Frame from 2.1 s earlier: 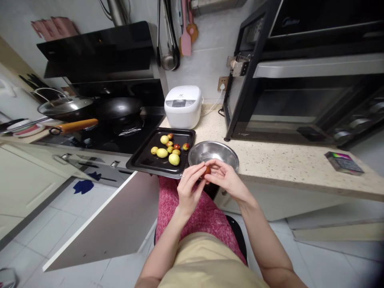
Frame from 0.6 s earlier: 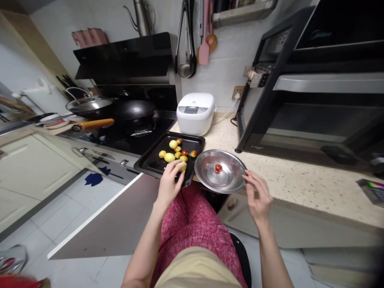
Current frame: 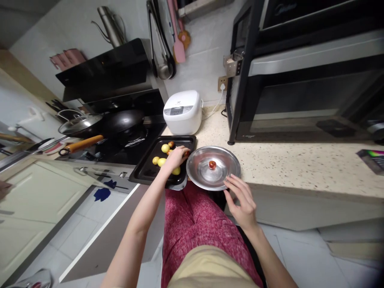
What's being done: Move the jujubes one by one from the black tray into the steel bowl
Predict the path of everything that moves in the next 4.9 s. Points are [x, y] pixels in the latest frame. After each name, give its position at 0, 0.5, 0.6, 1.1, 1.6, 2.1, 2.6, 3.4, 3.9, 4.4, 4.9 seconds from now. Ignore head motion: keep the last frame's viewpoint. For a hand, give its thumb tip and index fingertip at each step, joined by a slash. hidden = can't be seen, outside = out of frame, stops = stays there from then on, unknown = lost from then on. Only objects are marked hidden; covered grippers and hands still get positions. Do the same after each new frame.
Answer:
small red and yellow-green jujube: [187, 153] [192, 154] [198, 159] [201, 168] stops
small yellow jujube: [155, 160] [155, 160] [155, 160] [155, 160] [155, 160] [155, 160] [156, 159] [156, 154] [199, 172] stops
left hand: [188, 157]/[192, 153] [193, 158]/[197, 154] [199, 163]/[202, 160] [200, 170]/[203, 169] [199, 172]/[201, 169] [200, 172]/[199, 169] [157, 163]/[159, 156] [160, 157]/[160, 150] [199, 177]/[204, 173] [199, 177]/[201, 174] [207, 197]/[212, 191]
right hand: [227, 190]/[223, 180] [228, 191]/[222, 187] [228, 193]/[222, 189] [228, 194]/[223, 189] [225, 190]/[220, 186] [220, 192]/[220, 187] [220, 190]/[221, 186] [219, 190]/[221, 185] [220, 190]/[221, 185] [220, 190]/[221, 185] [224, 190]/[224, 182]

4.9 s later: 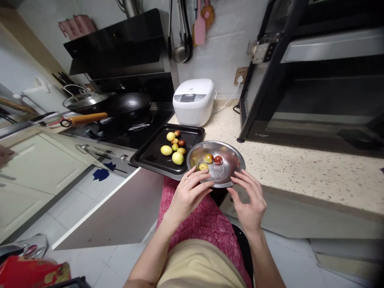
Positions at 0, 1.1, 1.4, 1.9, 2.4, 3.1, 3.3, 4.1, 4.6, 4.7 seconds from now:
small dark red jujube: [182, 143] [182, 144] [183, 142] [221, 162] [224, 167] stops
small yellow-brown jujube: [181, 150] [181, 150] [181, 150] [181, 150] [181, 150] [181, 150] [181, 150] [183, 145] [203, 157] [203, 158]
left hand: [211, 191]/[217, 185] [208, 194]/[216, 185] [207, 194]/[217, 186] [205, 195]/[215, 189] [204, 195]/[216, 189] [179, 164]/[181, 153] [181, 157]/[181, 148] [185, 148]/[185, 143] [202, 160]/[207, 158] [201, 160]/[207, 159]
right hand: [229, 186]/[231, 178] [185, 147]/[180, 145] [187, 146]/[184, 144] [224, 166]/[217, 162] [230, 171]/[224, 169] [231, 188]/[227, 182] stops

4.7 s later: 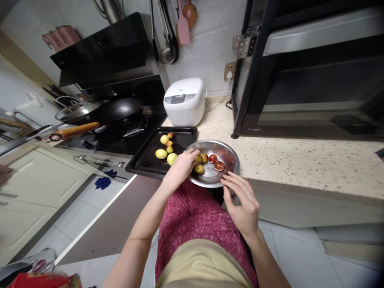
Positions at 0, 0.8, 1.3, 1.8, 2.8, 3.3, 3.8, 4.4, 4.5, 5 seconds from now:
small yellow-green jujube: [170, 149] [170, 149] [170, 149] [174, 145] [209, 174] stops
yellow jujube with red patches: [169, 143] [169, 143] [169, 143] [169, 143] [169, 143] [170, 143] [170, 144] [172, 143] [175, 141] [215, 168]
left hand: [196, 161]/[202, 159] [178, 150]/[185, 147] [169, 152]/[175, 149] [178, 150]/[179, 143] [211, 177]/[213, 171] [174, 145]/[173, 139] [171, 147]/[172, 140] [172, 148]/[174, 143] [177, 146]/[180, 140] [216, 175]/[221, 167]

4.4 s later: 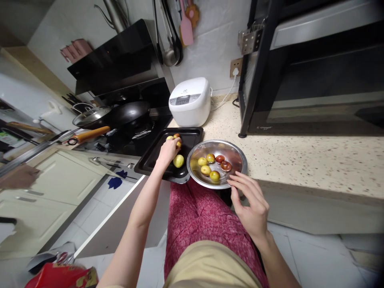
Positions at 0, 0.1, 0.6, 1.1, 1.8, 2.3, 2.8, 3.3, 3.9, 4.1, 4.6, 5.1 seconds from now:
yellow jujube with red patches: [178, 144] [181, 142] [222, 169] [229, 174] stops
small red-brown jujube: [176, 136] [176, 136] [176, 136] [176, 136] [176, 136] [176, 136] [179, 140] [197, 145] hidden hidden hidden [216, 166]
left hand: [178, 149]/[180, 144] [183, 147]/[185, 141] [223, 176]/[227, 167] [225, 175]/[230, 170] [207, 193]/[207, 176] [208, 194]/[208, 175] [207, 192]/[206, 172] [206, 192]/[205, 171] [205, 192]/[205, 171] [205, 191]/[204, 170] [205, 191]/[204, 170] [198, 187]/[198, 169]
right hand: [233, 188]/[226, 182] [233, 188]/[226, 182] [233, 188]/[226, 183] [234, 188]/[227, 183] [213, 161]/[204, 158] [182, 141]/[173, 139] [177, 139]/[176, 140] [200, 149]/[192, 148] [219, 170]/[207, 171] [218, 168]/[206, 170] [219, 167]/[208, 170] [245, 159]/[233, 154]

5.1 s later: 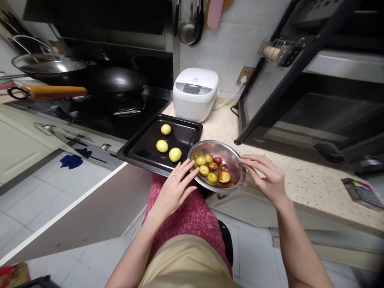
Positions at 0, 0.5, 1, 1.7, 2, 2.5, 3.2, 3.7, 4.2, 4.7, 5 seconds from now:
large pale green jujube: [175, 154] [175, 153] [177, 151] [210, 156] [211, 157] [209, 160] stops
large yellow-green jujube: [162, 146] [162, 146] [162, 146] [162, 146] [162, 146] [162, 146] [162, 146] [162, 144] [173, 142] [230, 159] [223, 158]
left hand: [195, 186]/[201, 168] [175, 160]/[178, 150] [179, 157]/[181, 147] [212, 163]/[217, 151] [215, 165]/[222, 151] [217, 169]/[213, 155] [218, 171]/[217, 152] [167, 146]/[166, 139] [177, 146]/[175, 136] [231, 167]/[238, 155] [224, 167]/[228, 156]

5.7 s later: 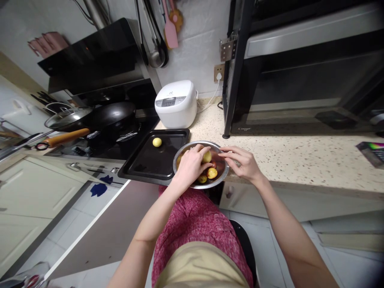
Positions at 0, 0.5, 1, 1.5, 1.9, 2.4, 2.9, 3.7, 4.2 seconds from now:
large pale yellow jujube: [157, 142] [157, 142] [159, 142] [167, 139] [202, 172] [205, 167] stops
left hand: [212, 164]/[211, 149] [184, 139]/[186, 130] [161, 147]/[164, 140] [171, 143]/[174, 130] [205, 179]/[208, 163] [202, 182]/[193, 161] [202, 184]/[195, 164] [189, 187]/[186, 172] [190, 187]/[189, 171]
right hand: [226, 159]/[218, 157] [226, 159]/[218, 157] [226, 159]/[218, 157] [228, 158]/[220, 154] [206, 178]/[203, 166] [204, 169]/[207, 159] [203, 170]/[204, 162] [231, 173]/[227, 168] [233, 180]/[229, 176]

